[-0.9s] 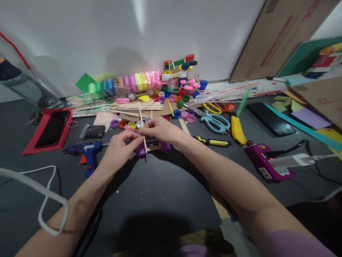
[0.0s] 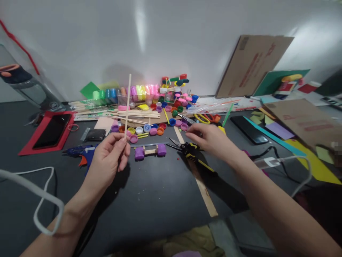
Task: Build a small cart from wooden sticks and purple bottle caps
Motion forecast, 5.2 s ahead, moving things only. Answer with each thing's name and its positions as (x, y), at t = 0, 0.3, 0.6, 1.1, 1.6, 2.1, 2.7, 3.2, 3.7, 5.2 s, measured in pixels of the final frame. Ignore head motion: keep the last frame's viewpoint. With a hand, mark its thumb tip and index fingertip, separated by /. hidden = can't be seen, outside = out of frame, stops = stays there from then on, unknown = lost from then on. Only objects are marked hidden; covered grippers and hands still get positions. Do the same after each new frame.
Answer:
long thin wooden stick: (128, 109) (112, 103) (119, 106) (121, 105) (116, 106) (121, 113) (135, 117) (143, 115) (146, 118) (151, 120)
black and yellow snips: (190, 152) (188, 152) (189, 151) (192, 152) (192, 152) (197, 152) (173, 155) (170, 156) (168, 156) (169, 160)
left hand: (130, 137)/(129, 139) (124, 135)/(123, 138) (127, 138)/(126, 140) (129, 139)/(127, 139) (126, 137)/(125, 138) (131, 140)/(131, 141) (136, 144)/(138, 149) (138, 146)/(140, 151) (137, 146)/(140, 151) (138, 148)/(141, 157)
right hand: (186, 133)/(187, 136) (189, 147)/(189, 150) (195, 156)/(195, 147) (197, 162)/(197, 147) (197, 162)/(197, 146) (205, 162)/(202, 150) (187, 167)/(172, 149) (180, 166)/(165, 150) (176, 165)/(162, 151) (176, 170)/(163, 154)

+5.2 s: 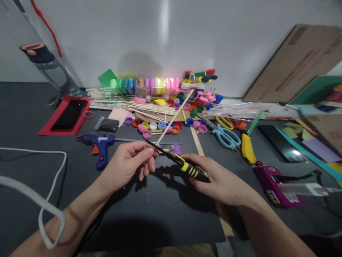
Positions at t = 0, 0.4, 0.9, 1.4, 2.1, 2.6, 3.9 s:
long thin wooden stick: (174, 119) (176, 120) (177, 119) (177, 121) (176, 120) (176, 120) (179, 110)
black and yellow snips: (185, 166) (185, 167) (182, 166) (184, 167) (181, 166) (183, 167) (208, 146)
right hand: (193, 179)/(178, 157) (191, 179)/(176, 160) (191, 178)/(176, 160) (188, 179)/(175, 160) (187, 179)/(175, 162) (187, 180)/(175, 162) (208, 158)/(209, 144)

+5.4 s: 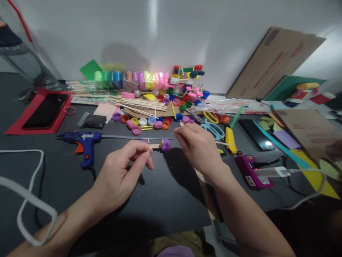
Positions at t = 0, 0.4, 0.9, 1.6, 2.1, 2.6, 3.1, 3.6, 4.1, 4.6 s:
long thin wooden stick: (200, 137) (188, 126) (168, 129) stops
black and yellow snips: (218, 151) (218, 151) (197, 147) (211, 150) (174, 160) (175, 161) (177, 161) (177, 162) (178, 162) (181, 156)
short wooden stick piece: (151, 150) (158, 161) (156, 158) (152, 162) (150, 159) (149, 158) (148, 156) (150, 156) (151, 155) (151, 152)
left hand: (148, 153)/(153, 155) (152, 161)/(159, 163) (150, 158)/(157, 161) (149, 160)/(158, 161) (141, 154)/(146, 155) (141, 156)/(147, 159) (145, 155)/(150, 155) (145, 154)/(151, 163) (145, 155)/(152, 162) (148, 151)/(153, 151)
right hand: (177, 133)/(175, 136) (169, 131)/(165, 134) (190, 136)/(190, 134) (210, 160)/(208, 143) (179, 169)/(170, 148) (180, 169)/(172, 150) (179, 168)/(171, 151) (180, 170)/(172, 153) (182, 169)/(174, 153) (182, 167)/(175, 150)

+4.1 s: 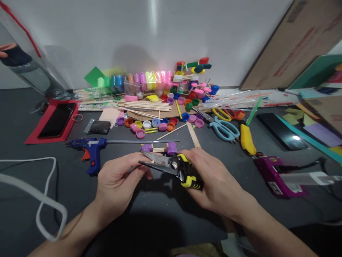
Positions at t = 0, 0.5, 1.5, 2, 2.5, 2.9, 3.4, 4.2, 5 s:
black and yellow snips: (182, 170) (185, 163) (182, 168) (180, 168) (180, 169) (180, 168) (178, 168) (182, 170) (183, 175)
left hand: (146, 163)/(153, 171) (148, 159)/(153, 160) (150, 159)/(152, 162) (156, 158)/(153, 163) (157, 158)/(152, 162) (157, 156)/(153, 162) (156, 158)/(154, 167) (152, 160)/(151, 160) (154, 167)/(151, 167)
right hand: (188, 176)/(178, 158) (188, 173)/(179, 155) (185, 175)/(178, 160) (185, 176)/(176, 163) (185, 177)/(177, 165) (184, 175)/(176, 165) (183, 175)/(175, 163) (186, 177)/(180, 167) (186, 182)/(178, 169)

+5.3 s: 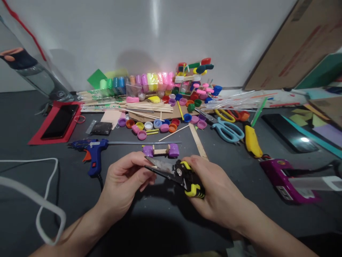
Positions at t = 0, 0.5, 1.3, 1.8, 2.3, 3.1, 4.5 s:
black and yellow snips: (185, 178) (185, 178) (190, 171) (184, 176) (186, 179) (186, 177) (187, 176)
right hand: (192, 185)/(180, 170) (187, 184)/(180, 172) (194, 179)/(186, 166) (190, 183)/(180, 167) (190, 186)/(180, 171) (193, 184)/(184, 176) (192, 183)/(182, 169)

